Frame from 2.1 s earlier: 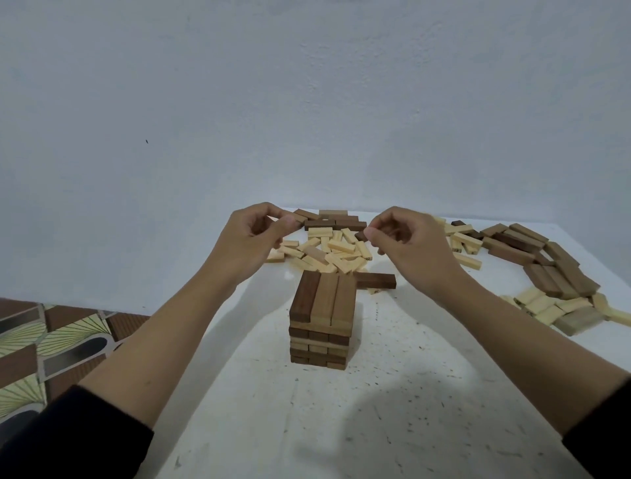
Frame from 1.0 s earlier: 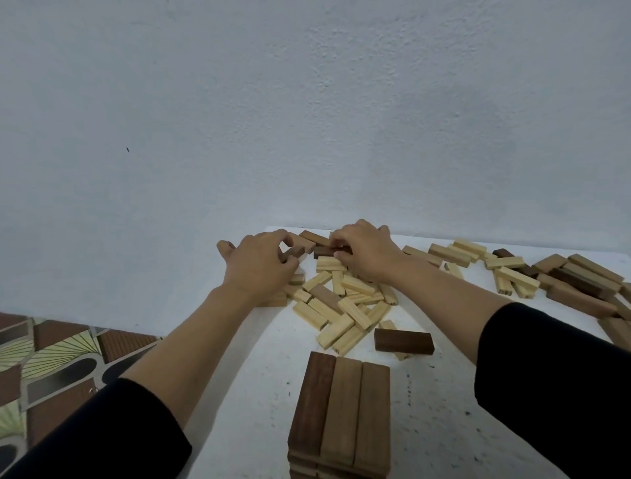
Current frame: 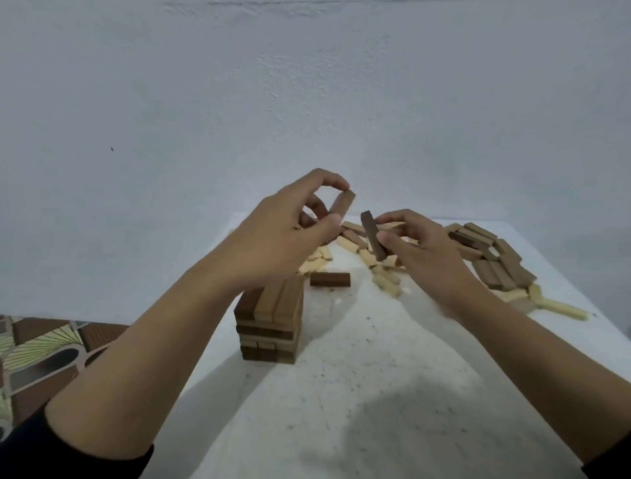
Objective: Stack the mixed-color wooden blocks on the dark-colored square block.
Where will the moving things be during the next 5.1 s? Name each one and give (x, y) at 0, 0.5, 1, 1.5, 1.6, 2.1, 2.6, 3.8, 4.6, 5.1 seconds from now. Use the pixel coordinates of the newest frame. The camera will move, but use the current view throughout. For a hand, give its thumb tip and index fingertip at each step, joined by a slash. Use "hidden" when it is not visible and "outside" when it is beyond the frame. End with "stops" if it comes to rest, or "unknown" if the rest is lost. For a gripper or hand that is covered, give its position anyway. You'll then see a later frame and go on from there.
medium brown wooden block: (340, 206) (363, 289) (382, 357) (375, 354) (373, 354) (374, 352) (376, 357) (377, 354) (392, 370) (415, 383)
dark brown wooden block: (373, 235) (412, 336) (397, 356) (396, 354) (396, 354) (396, 354) (396, 354) (394, 354) (403, 357) (410, 364)
dark brown wooden block: (330, 279) (330, 279) (330, 279) (330, 279) (333, 284) (384, 296) (412, 350) (411, 354) (413, 347) (406, 349)
left hand: (341, 211)/(354, 186) (390, 354)/(385, 334) (385, 351)/(379, 343) (388, 352)/(385, 331) (388, 353)/(384, 331) (391, 356)/(385, 325) (397, 363)/(391, 328) (407, 377)/(389, 322) (387, 369)/(389, 321) (423, 396)/(399, 336)
right hand: (383, 230)/(375, 221) (419, 334)/(407, 325) (402, 332)/(391, 338) (347, 288)/(345, 270) (344, 289)/(342, 273) (403, 299)/(398, 296) (412, 354)/(415, 353) (414, 376)/(396, 325) (427, 340)/(410, 306) (430, 327)/(410, 300)

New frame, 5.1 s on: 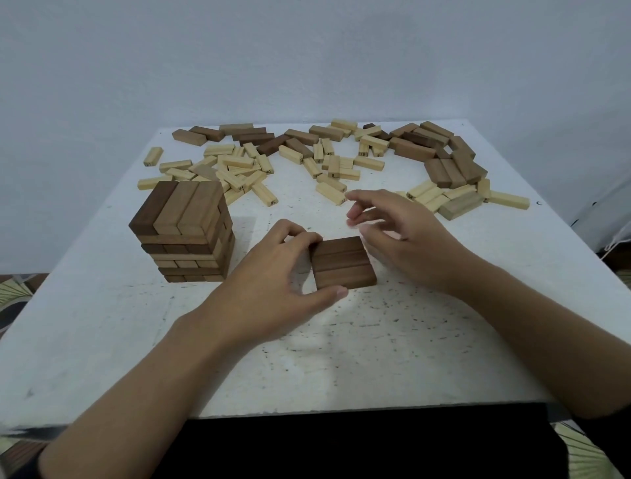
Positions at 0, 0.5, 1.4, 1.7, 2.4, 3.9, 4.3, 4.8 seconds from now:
medium brown wooden block: (346, 278) (343, 274) (344, 275) (344, 275) (344, 277) (176, 185) (171, 207) (165, 208)
dark brown wooden block: (341, 261) (340, 257) (340, 258) (340, 259) (340, 260) (178, 164) (175, 189) (170, 191)
dark brown wooden block: (337, 246) (340, 242) (338, 243) (338, 244) (337, 245) (179, 144) (178, 172) (176, 176)
left hand: (350, 287)/(332, 235) (349, 284)/(336, 225) (347, 282)/(342, 242) (349, 283)/(340, 242) (344, 286)/(337, 249) (148, 199)/(179, 137) (139, 219)/(174, 167) (143, 221)/(175, 156)
right hand: (365, 223)/(345, 198) (371, 273)/(360, 225) (355, 285)/(348, 219) (352, 287)/(339, 239) (360, 288)/(344, 237) (185, 203)/(193, 136) (173, 224)/(193, 167) (159, 228)/(183, 172)

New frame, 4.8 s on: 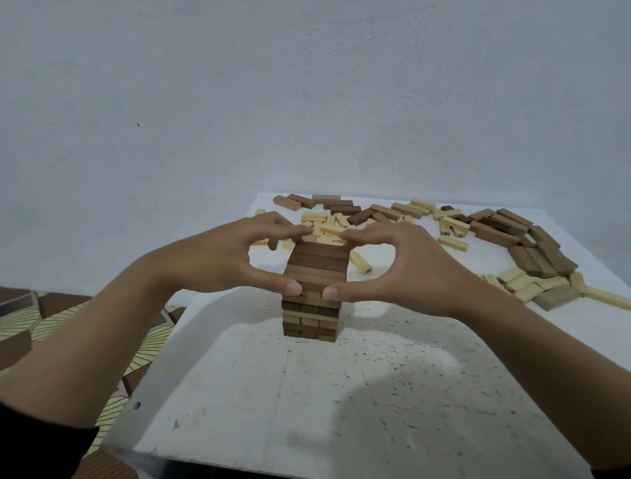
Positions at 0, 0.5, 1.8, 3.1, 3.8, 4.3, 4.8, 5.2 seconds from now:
light brown wooden block: (287, 202) (287, 202) (287, 202) (294, 213) (304, 187) (392, 179) (447, 274) (448, 283)
brown wooden block: (338, 202) (338, 202) (338, 202) (334, 206) (353, 193) (418, 207) (465, 305) (459, 310)
left hand: (301, 286)/(317, 232) (301, 291)/(314, 240) (283, 197)/(295, 207) (288, 212)/(294, 212) (311, 181)/(317, 172) (403, 181)/(399, 158) (451, 287)/(451, 262) (454, 295)/(454, 267)
right hand: (329, 298)/(330, 247) (335, 302)/(333, 239) (364, 208)/(363, 213) (340, 204)/(343, 205) (355, 198)/(351, 184) (417, 220)/(411, 196) (458, 301)/(452, 277) (448, 304)/(444, 282)

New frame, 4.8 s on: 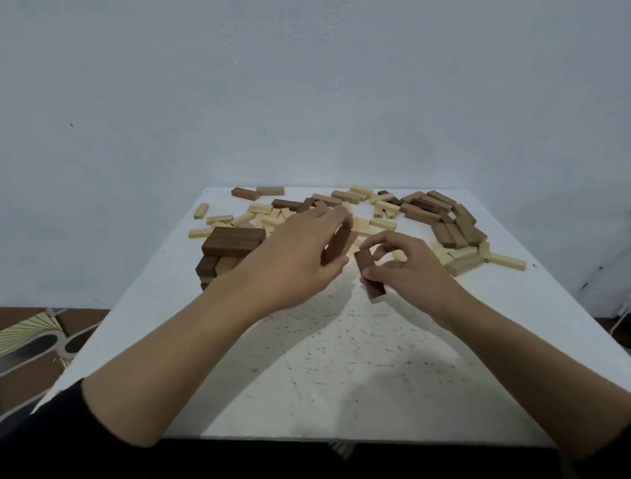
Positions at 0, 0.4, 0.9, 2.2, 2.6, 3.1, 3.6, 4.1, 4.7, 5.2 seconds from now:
medium brown wooden block: (224, 256) (224, 256) (224, 256) (251, 301) (230, 257) stops
light brown wooden block: (341, 245) (344, 253) (345, 289) (298, 293) stops
brown wooden block: (370, 274) (367, 279) (372, 295) hidden hidden hidden hidden (358, 289) stops
left hand: (351, 258)/(351, 235) (356, 265)/(358, 240) (357, 290)/(338, 290) (221, 317)/(226, 297) (193, 264)/(199, 250) (198, 266)/(203, 250) (198, 261)/(215, 216) (198, 252)/(213, 218) (200, 251)/(219, 228) (199, 252)/(223, 230)
right hand: (367, 272)/(360, 250) (362, 276)/(356, 256) (362, 281)/(365, 270) (266, 311)/(264, 291) (237, 266)/(245, 253) (237, 268)/(245, 251) (232, 266)/(244, 213) (235, 263)/(246, 229) (240, 253)/(265, 223) (234, 252)/(263, 224)

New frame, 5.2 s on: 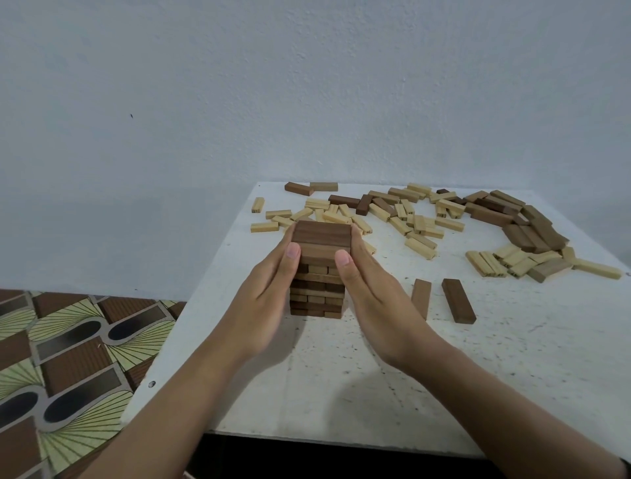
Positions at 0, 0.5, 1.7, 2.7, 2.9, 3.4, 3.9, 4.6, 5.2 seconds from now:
medium brown wooden block: (319, 254) (318, 254) (316, 257) (281, 251) stops
dark brown wooden block: (321, 238) (320, 239) (319, 241) (284, 235) stops
dark brown wooden block: (322, 227) (323, 228) (321, 229) (286, 224) stops
tower of stacked wooden blocks: (317, 281) (317, 281) (317, 279) (282, 273) stops
left hand: (296, 247)/(317, 225) (279, 295)/(277, 238) (304, 315)/(312, 253) (272, 308)/(281, 256) (270, 309)/(278, 253) (235, 245)/(240, 209) (313, 159)/(319, 158) (303, 176)/(304, 170) (303, 194)/(304, 191)
right hand: (343, 249)/(349, 220) (364, 279)/(371, 226) (324, 317)/(327, 245) (294, 309)/(297, 246) (296, 310)/(298, 239) (355, 231)/(356, 225) (390, 180)/(388, 187) (348, 180)/(346, 182) (344, 196)/(343, 199)

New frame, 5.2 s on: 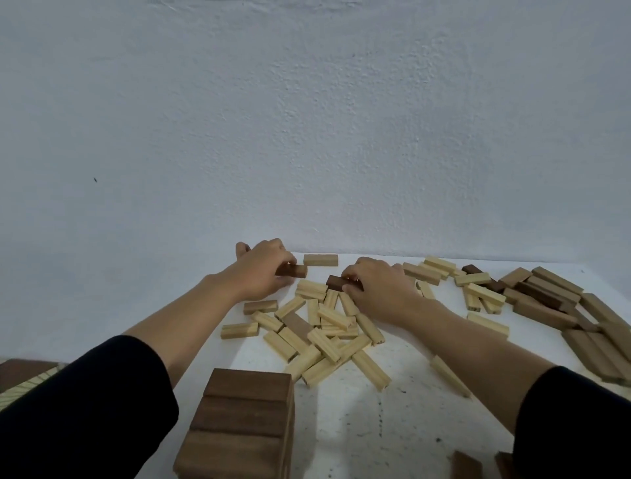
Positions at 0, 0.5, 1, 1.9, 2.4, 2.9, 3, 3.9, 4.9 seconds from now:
light brown wooden block: (466, 467) (466, 467) (466, 467) (466, 467) outside outside outside outside (402, 408)
brown wooden block: (506, 465) (506, 465) (506, 465) (506, 465) (506, 465) outside outside outside (463, 433)
reddish-brown wooden block: (291, 270) (297, 277) (405, 355) (434, 409) (447, 434) (447, 434) (447, 434) (447, 434) hidden
very dark brown wooden block: (343, 284) (369, 269) (472, 364) outside outside outside outside outside outside
left hand: (294, 273)/(296, 268) (308, 272)/(309, 264) (428, 354)/(438, 331) (465, 417)/(478, 397) outside/(492, 447) outside/(492, 458) outside/(492, 459) outside outside/(511, 421)
right hand: (346, 279)/(344, 279) (372, 269)/(365, 260) (464, 341)/(441, 319) (542, 467)/(516, 431) outside/(509, 476) outside/(488, 475) outside/(484, 474) outside/(478, 475) outside/(475, 388)

